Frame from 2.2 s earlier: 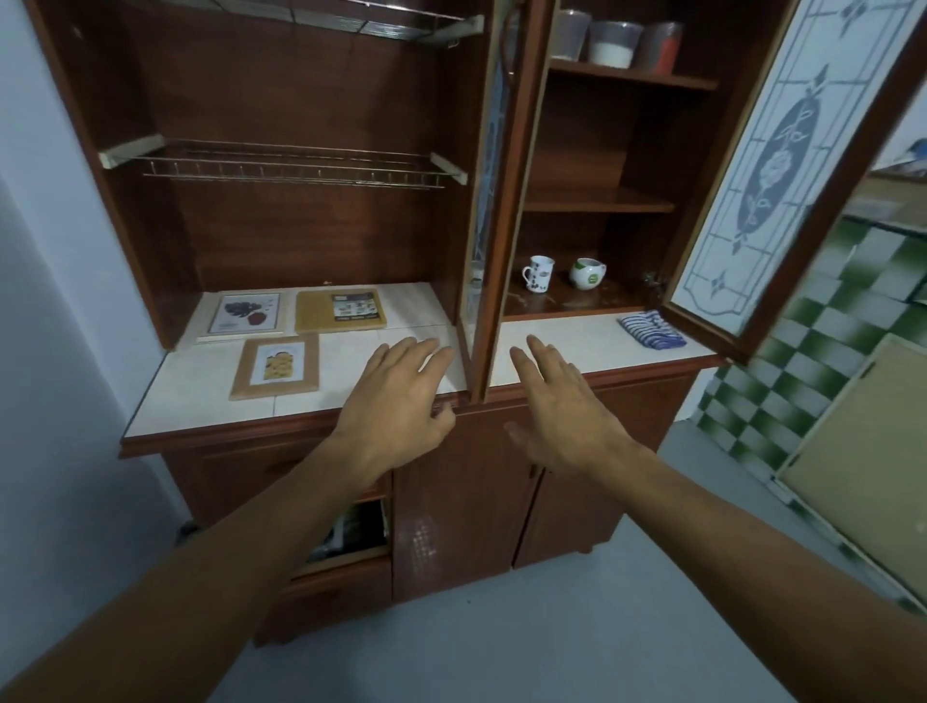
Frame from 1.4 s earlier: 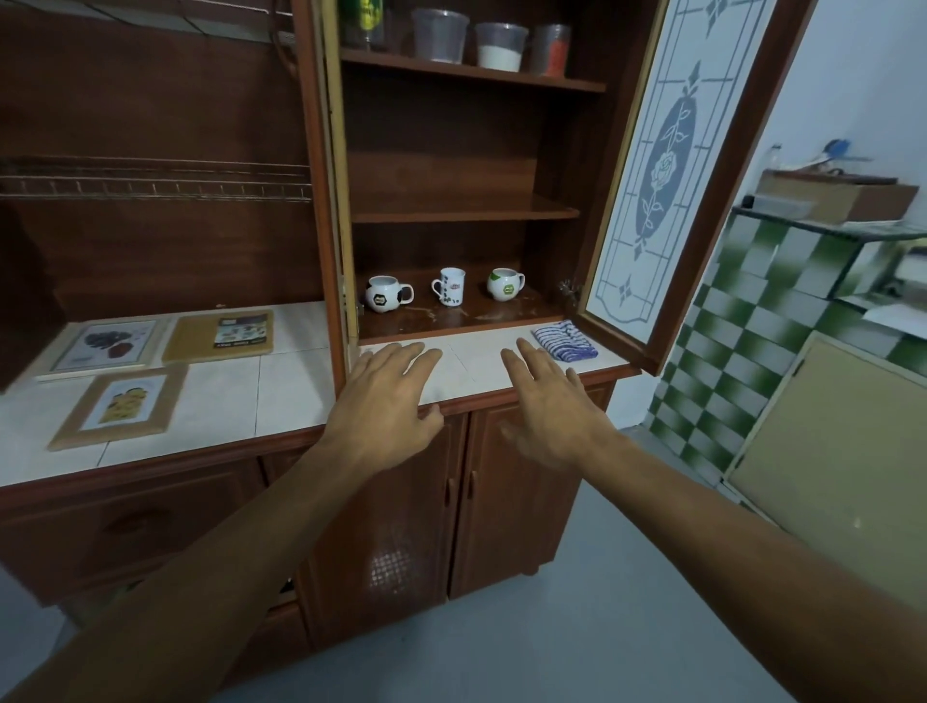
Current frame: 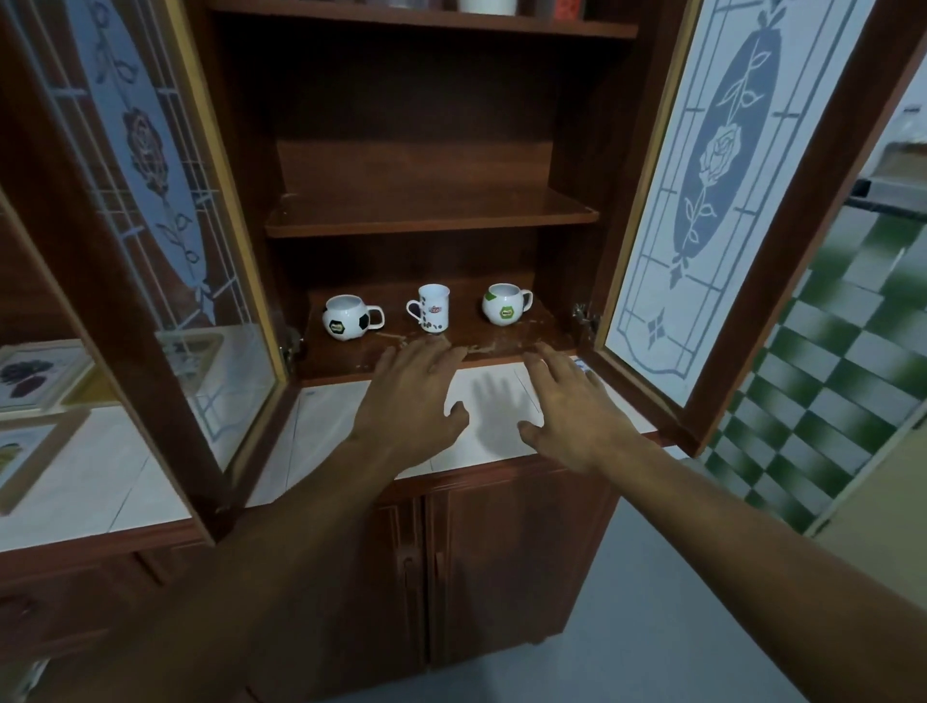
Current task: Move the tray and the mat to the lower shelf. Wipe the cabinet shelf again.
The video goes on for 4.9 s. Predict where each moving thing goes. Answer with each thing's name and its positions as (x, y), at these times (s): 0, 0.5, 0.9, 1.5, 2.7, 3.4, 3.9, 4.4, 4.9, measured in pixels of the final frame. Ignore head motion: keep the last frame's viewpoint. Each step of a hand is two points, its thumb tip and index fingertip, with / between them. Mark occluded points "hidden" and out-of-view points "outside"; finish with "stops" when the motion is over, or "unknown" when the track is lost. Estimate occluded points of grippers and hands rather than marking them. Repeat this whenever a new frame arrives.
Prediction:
blue and white checked cloth: (564, 396) (564, 396) (564, 396) (564, 396) (557, 326) (502, 194) (513, 161) (495, 179) (522, 178)
left hand: (459, 409)/(453, 356) (466, 361)/(454, 309) (465, 339)/(454, 300) (515, 343)/(501, 312) (510, 331)/(500, 310) (443, 226)/(429, 201) (440, 214)/(412, 200) (440, 217)/(418, 216) (441, 221)/(419, 216)
right hand: (515, 421)/(525, 344) (518, 356)/(518, 295) (508, 338)/(505, 282) (537, 353)/(541, 310) (548, 326)/(549, 317) (492, 192)/(490, 193) (502, 162)/(512, 158) (483, 182)/(491, 194) (510, 178)/(520, 179)

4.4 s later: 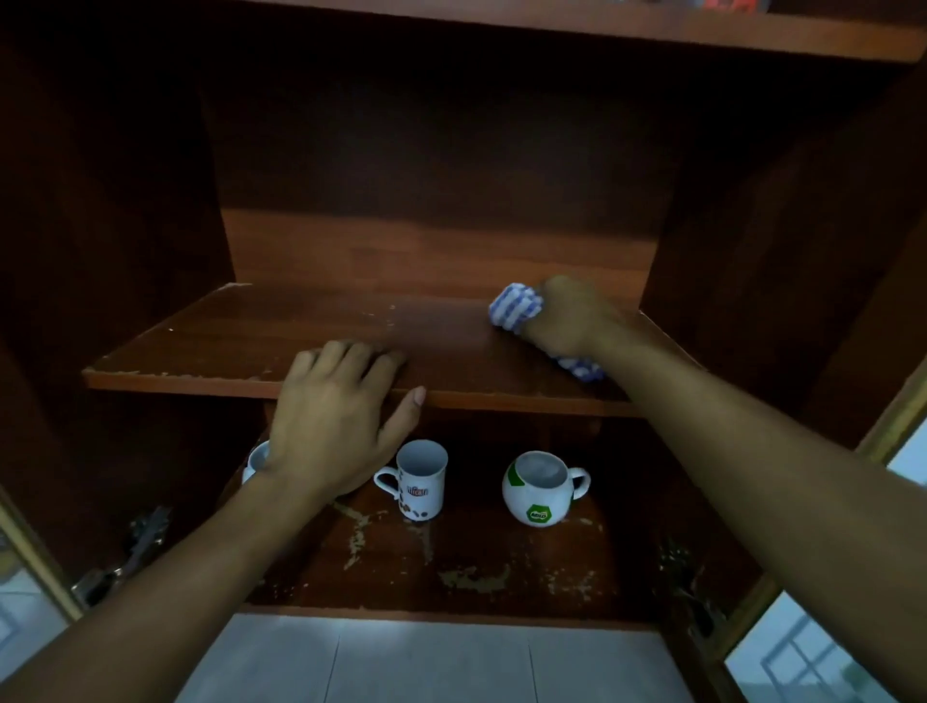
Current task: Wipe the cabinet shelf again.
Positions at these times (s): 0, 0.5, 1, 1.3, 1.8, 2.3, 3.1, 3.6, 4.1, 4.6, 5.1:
blue and white checked cloth: (533, 322) (592, 315) (492, 326) (641, 314) (549, 344) (597, 315) (498, 305) (465, 282) (345, 307) (311, 314) (330, 294)
left hand: (414, 382)/(386, 362) (413, 391)/(387, 364) (397, 402)/(373, 365) (429, 400)/(410, 363) (437, 401)/(422, 367) (415, 392)/(403, 367) (357, 401)/(348, 371) (295, 400)/(289, 370) (251, 398)/(254, 370) (220, 403)/(222, 375) (200, 437)/(202, 402)
right hand: (517, 312)/(530, 332) (573, 304)/(591, 303) (476, 318)/(469, 313) (612, 291)/(637, 290) (530, 339)/(538, 344) (583, 305)/(598, 305) (481, 294)/(502, 317) (454, 268)/(461, 281) (339, 301)/(340, 308) (301, 314)/(298, 329) (322, 290)/(324, 302)

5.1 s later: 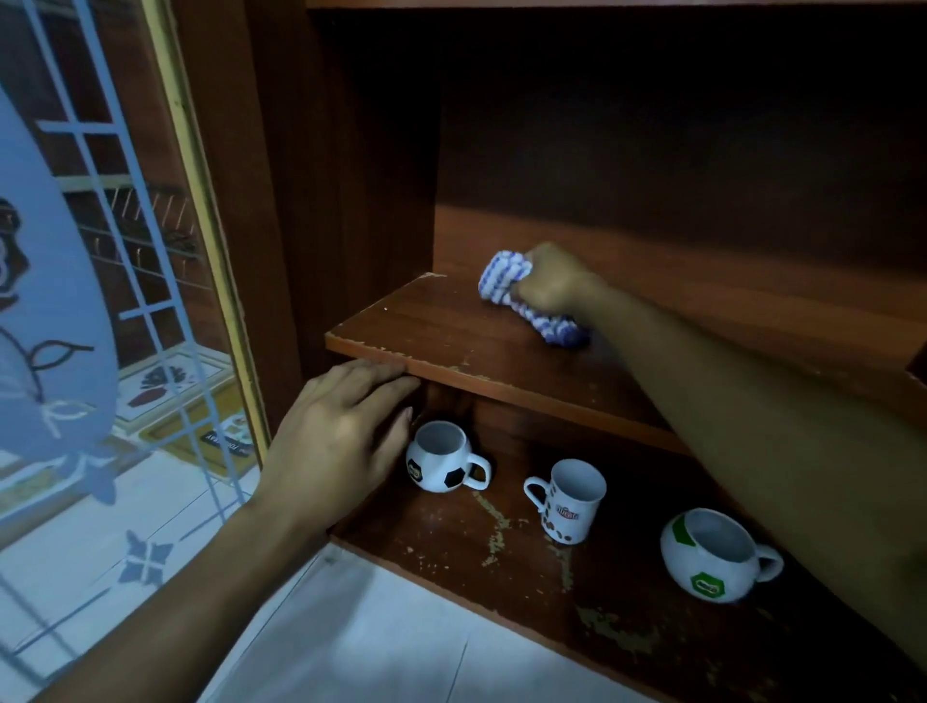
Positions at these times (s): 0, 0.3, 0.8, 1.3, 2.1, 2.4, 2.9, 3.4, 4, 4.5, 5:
blue and white checked cloth: (524, 297) (433, 331) (424, 308) (458, 285) (478, 294) (443, 326) (596, 330) (679, 314) (716, 358) (758, 419) (856, 406)
left hand: (405, 413)/(407, 381) (404, 405)/(406, 373) (399, 408)/(410, 370) (398, 410)/(411, 371) (419, 385)/(411, 347) (437, 378)/(421, 347) (497, 388)/(484, 358) (519, 393)/(506, 366) (560, 406)/(546, 363) (659, 438)/(634, 400) (784, 466)/(746, 423)
right hand: (516, 292)/(516, 304) (422, 332)/(423, 331) (427, 303)/(428, 315) (452, 279)/(448, 289) (472, 287)/(469, 299) (434, 325)/(415, 313) (592, 323)/(588, 332) (672, 300)/(675, 316) (720, 349)/(699, 353) (780, 431)/(767, 439) (873, 414)/(859, 426)

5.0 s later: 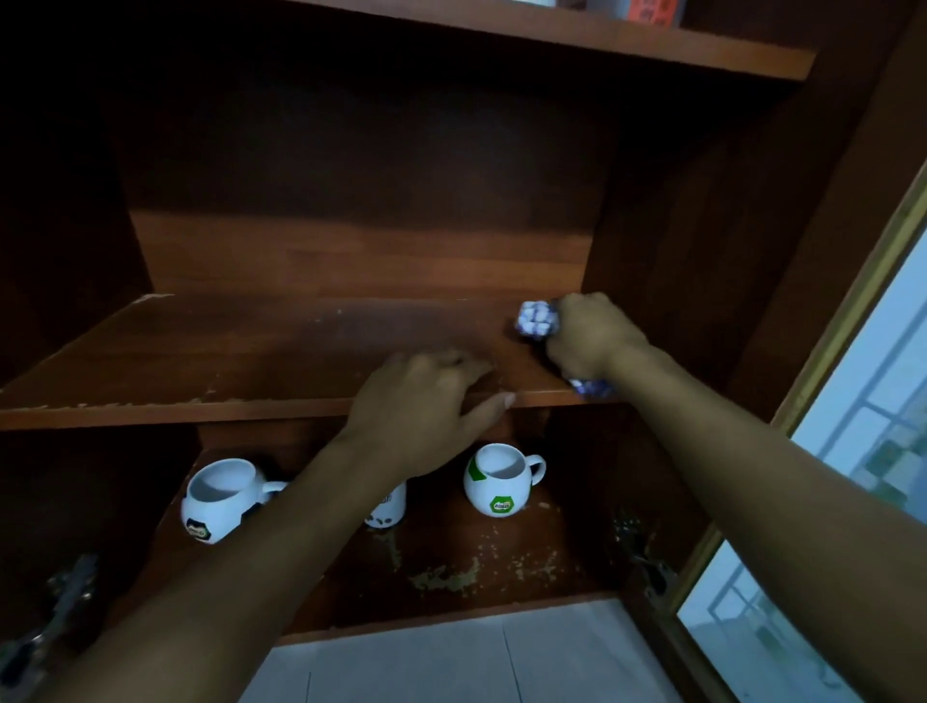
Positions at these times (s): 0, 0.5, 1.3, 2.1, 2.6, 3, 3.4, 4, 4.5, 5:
blue and white checked cloth: (547, 333) (541, 304) (241, 288) (112, 343) (263, 318) (347, 301) (390, 344) (548, 344) (597, 353) (552, 321)
left hand: (508, 393)/(484, 368) (417, 368)/(401, 363) (231, 370)/(220, 385) (181, 431)/(180, 396) (153, 438)/(139, 374) (230, 423)/(201, 351) (315, 413)/(291, 349) (396, 415)/(370, 355) (442, 410)/(429, 382) (398, 413)/(382, 379)
right hand: (557, 337)/(553, 347) (530, 297)/(527, 273) (232, 277)/(238, 281) (97, 358)/(58, 353) (255, 318)/(251, 326) (330, 289)/(315, 281) (392, 348)/(379, 356) (547, 352)/(553, 345) (612, 359)/(609, 347) (532, 313)/(551, 314)

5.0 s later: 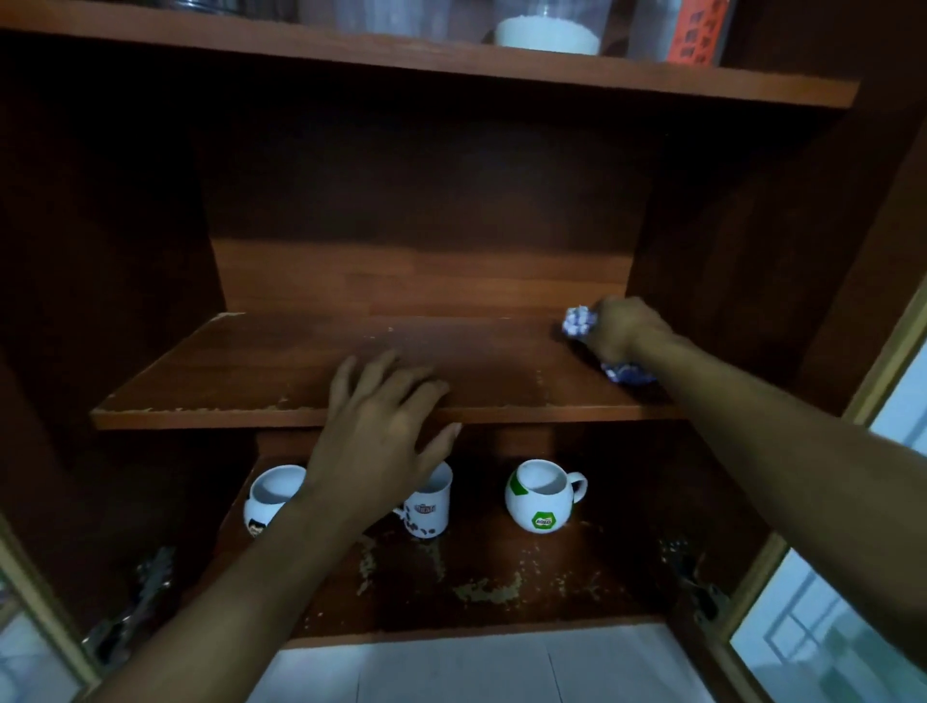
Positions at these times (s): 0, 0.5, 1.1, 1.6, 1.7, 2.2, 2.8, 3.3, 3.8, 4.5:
blue and white checked cloth: (594, 339) (452, 314) (315, 316) (249, 376) (311, 373) (594, 366) (536, 399) (537, 458) (612, 660) outside
left hand: (450, 424)/(433, 392) (310, 439)/(290, 387) (263, 488)/(232, 411) (275, 514)/(247, 439) (291, 516)/(261, 437) (419, 477)/(403, 404) (432, 487)/(419, 419) (426, 549)/(416, 480) (444, 610)/(426, 534) (470, 656)/(450, 587)
right hand: (574, 332)/(593, 333) (434, 307)/(450, 312) (302, 313)/(313, 322) (237, 386)/(249, 388) (295, 385)/(297, 385) (598, 377)/(589, 385) (517, 399)/(494, 388) (532, 431)/(507, 408) (592, 601)/(585, 621) (611, 676)/(641, 618)

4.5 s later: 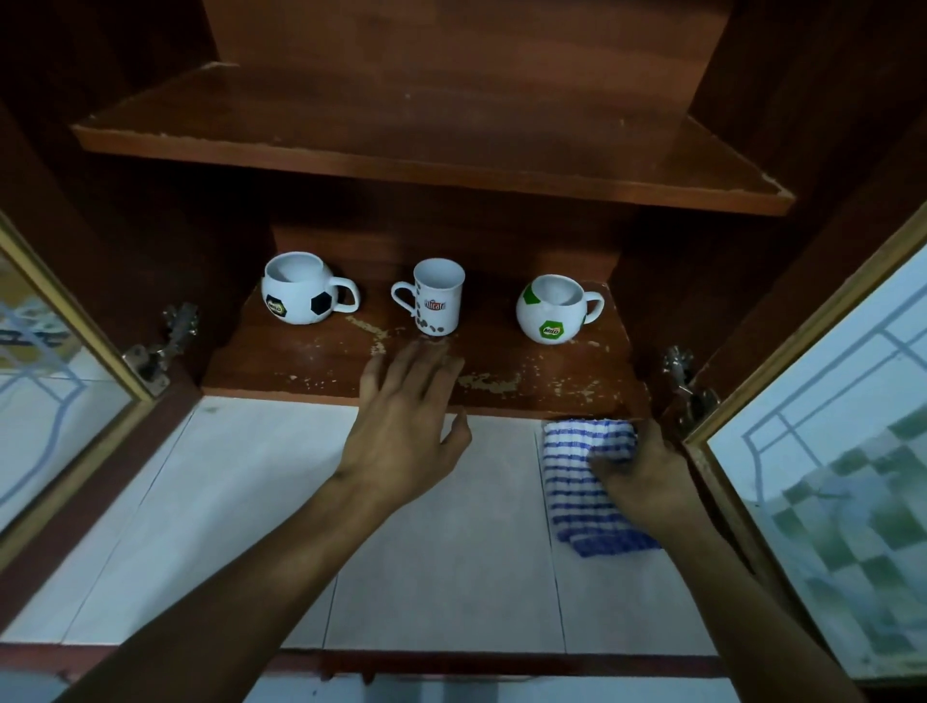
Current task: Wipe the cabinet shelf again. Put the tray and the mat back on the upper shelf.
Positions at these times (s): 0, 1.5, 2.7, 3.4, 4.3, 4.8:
blue and white checked cloth: (595, 486) hidden (605, 467) stops
left hand: (462, 414)/(451, 363) (406, 512)/(396, 392) outside unknown
right hand: (589, 453)/(629, 417) (479, 494)/(513, 387) outside unknown

